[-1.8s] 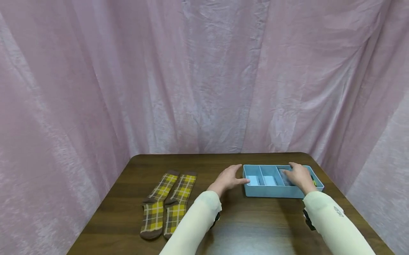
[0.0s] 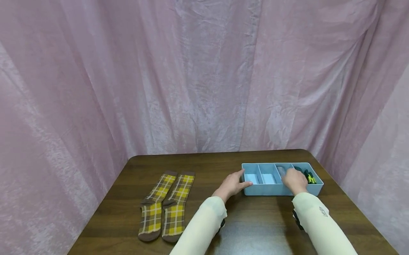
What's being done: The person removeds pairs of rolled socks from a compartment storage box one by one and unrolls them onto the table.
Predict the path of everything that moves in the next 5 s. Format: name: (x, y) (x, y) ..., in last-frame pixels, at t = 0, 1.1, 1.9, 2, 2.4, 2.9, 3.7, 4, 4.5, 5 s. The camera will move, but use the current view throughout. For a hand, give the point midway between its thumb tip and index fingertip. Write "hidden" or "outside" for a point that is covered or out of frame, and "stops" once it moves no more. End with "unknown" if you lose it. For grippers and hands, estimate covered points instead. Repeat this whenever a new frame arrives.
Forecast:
gray sock with blue logo: (282, 172) (283, 164) (260, 157) (254, 156) (241, 158) (232, 164) (223, 174) (218, 175) (214, 183) (210, 194)
right hand: (284, 178) (284, 162) (263, 153) (258, 153) (242, 158) (235, 163) (226, 168) (221, 168) (214, 182) (210, 193)

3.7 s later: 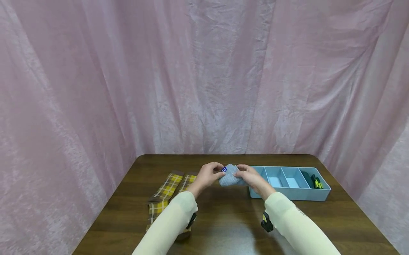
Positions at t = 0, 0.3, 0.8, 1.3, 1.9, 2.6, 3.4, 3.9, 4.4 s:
gray sock with blue logo: (230, 176) (225, 176) (220, 184) (216, 195) (214, 203) (213, 211) stops
left hand: (224, 170) (220, 173) (214, 180) (212, 193) (209, 202) (206, 202) (203, 205) (205, 215) (205, 217)
right hand: (233, 169) (228, 169) (221, 183) (217, 193) (218, 199) (217, 198) (218, 197) (218, 195) (216, 194)

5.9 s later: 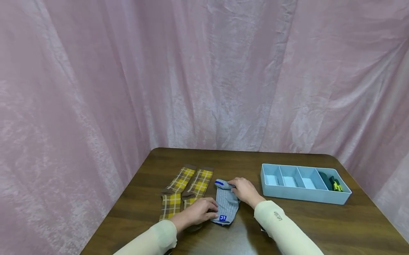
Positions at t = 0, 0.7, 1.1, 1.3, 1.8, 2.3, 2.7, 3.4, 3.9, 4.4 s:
gray sock with blue logo: (226, 203) (225, 200) (225, 200) (226, 199) (226, 199) (229, 198) (229, 200) (232, 199) (234, 201) (237, 203)
left hand: (217, 213) (216, 213) (216, 213) (216, 212) (217, 213) (219, 213) (213, 209) (218, 210) (217, 204) (217, 197)
right hand: (228, 185) (227, 184) (224, 185) (223, 186) (224, 185) (230, 187) (237, 190) (240, 194) (245, 201) (250, 208)

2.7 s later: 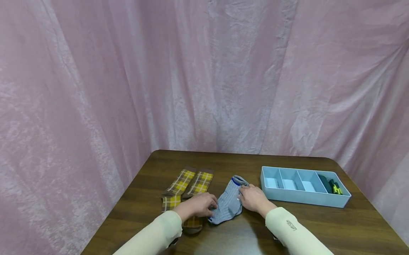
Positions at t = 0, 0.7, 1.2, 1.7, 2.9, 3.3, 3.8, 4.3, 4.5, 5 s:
gray sock with blue logo: (229, 202) (232, 201) (234, 203) (237, 205) (235, 202) (234, 201) (237, 200) (239, 200) stops
left hand: (213, 211) (218, 212) (217, 206) (217, 199) (221, 193) (225, 198) (229, 198) (232, 197) (234, 196) (236, 197)
right hand: (237, 192) (240, 197) (245, 203) (250, 211) (243, 220) (241, 215) (240, 219) (240, 222) stops

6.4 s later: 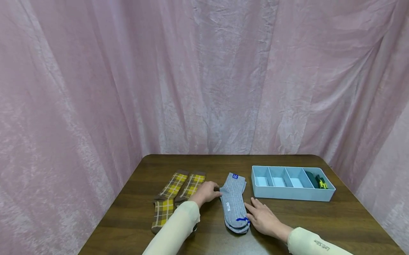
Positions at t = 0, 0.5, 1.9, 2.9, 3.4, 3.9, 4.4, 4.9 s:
gray sock with blue logo: (233, 201) (233, 201) (222, 198) (215, 196) (213, 200) stops
left hand: (219, 191) (220, 190) (207, 188) (212, 196) (212, 202) (211, 205) unknown

